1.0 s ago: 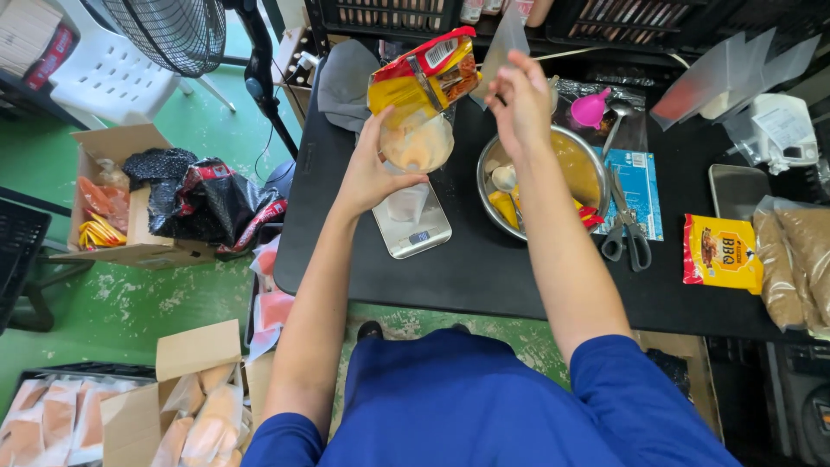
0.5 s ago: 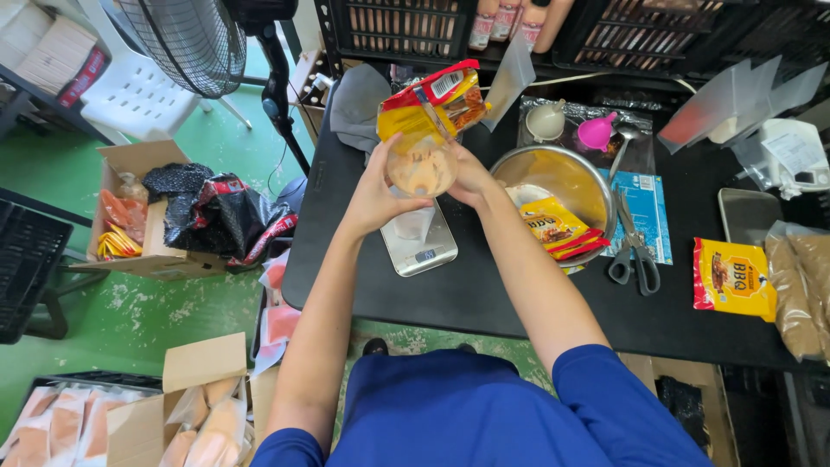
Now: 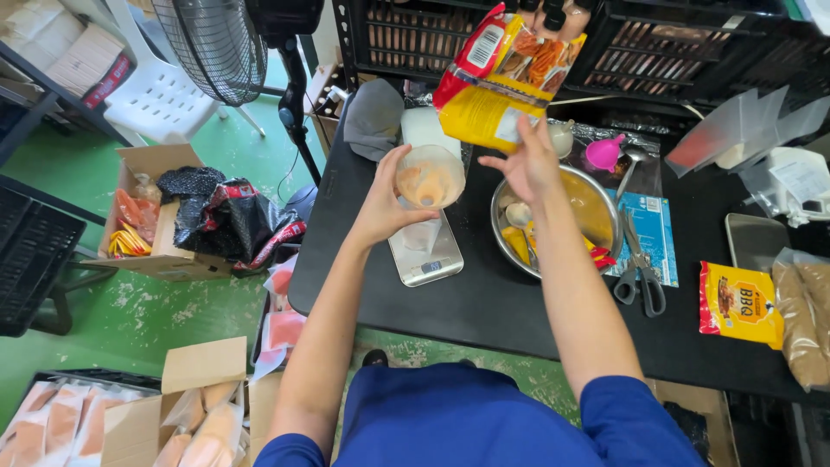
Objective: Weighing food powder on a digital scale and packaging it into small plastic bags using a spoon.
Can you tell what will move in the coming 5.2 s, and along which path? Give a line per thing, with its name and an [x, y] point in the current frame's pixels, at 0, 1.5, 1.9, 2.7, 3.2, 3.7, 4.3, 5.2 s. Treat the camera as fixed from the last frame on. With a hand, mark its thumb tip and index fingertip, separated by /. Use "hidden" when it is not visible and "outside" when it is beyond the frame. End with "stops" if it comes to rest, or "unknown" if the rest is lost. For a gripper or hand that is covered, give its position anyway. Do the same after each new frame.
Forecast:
yellow and red seasoning packet: [506, 78] [439, 130] [439, 133] [434, 139] [437, 134] [446, 135] [514, 143] [541, 184]
clear plastic cup of orange powder: [429, 178] [421, 181] [423, 184] [425, 185] [426, 182] [423, 182] [415, 175] [412, 173]
left hand: [440, 218]/[408, 143] [438, 205]/[409, 147] [440, 207]/[410, 146] [440, 208]/[410, 148] [441, 206]/[410, 146] [441, 207]/[406, 141] [431, 208]/[394, 145] [438, 206]/[380, 148]
right hand: [525, 114]/[525, 95] [472, 166]/[489, 134] [471, 169]/[488, 137] [463, 177]/[480, 134] [461, 178]/[480, 130] [471, 169]/[489, 137] [500, 196]/[497, 176] [519, 215]/[515, 210]

